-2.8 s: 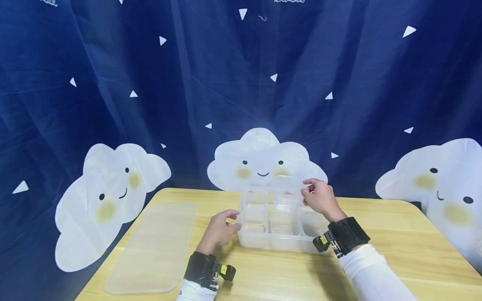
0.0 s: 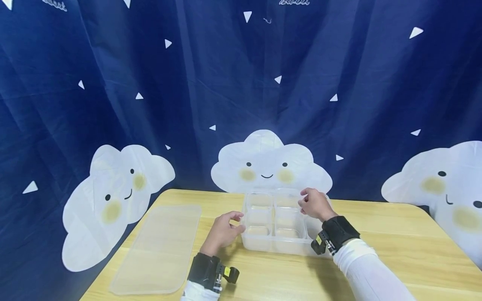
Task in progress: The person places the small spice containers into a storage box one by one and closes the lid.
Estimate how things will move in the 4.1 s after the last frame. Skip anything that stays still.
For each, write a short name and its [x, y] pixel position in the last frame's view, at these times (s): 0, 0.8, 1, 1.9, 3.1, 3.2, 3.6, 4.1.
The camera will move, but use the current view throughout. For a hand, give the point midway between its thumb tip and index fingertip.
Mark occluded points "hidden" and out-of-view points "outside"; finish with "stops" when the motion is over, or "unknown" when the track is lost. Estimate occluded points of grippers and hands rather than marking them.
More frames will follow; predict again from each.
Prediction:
right hand: [300, 199] [298, 202] [297, 202] [296, 203] [306, 205] [308, 205] [320, 208] [336, 216]

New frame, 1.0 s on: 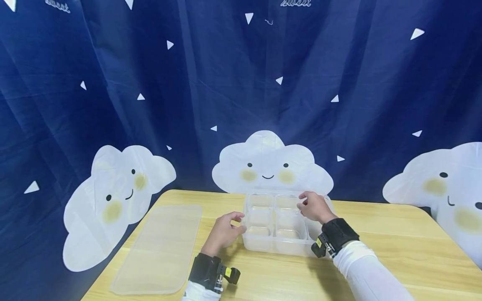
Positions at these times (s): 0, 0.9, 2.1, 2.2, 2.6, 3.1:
right hand: [298, 203] [297, 204] [307, 206] [309, 206] [322, 209] [338, 217]

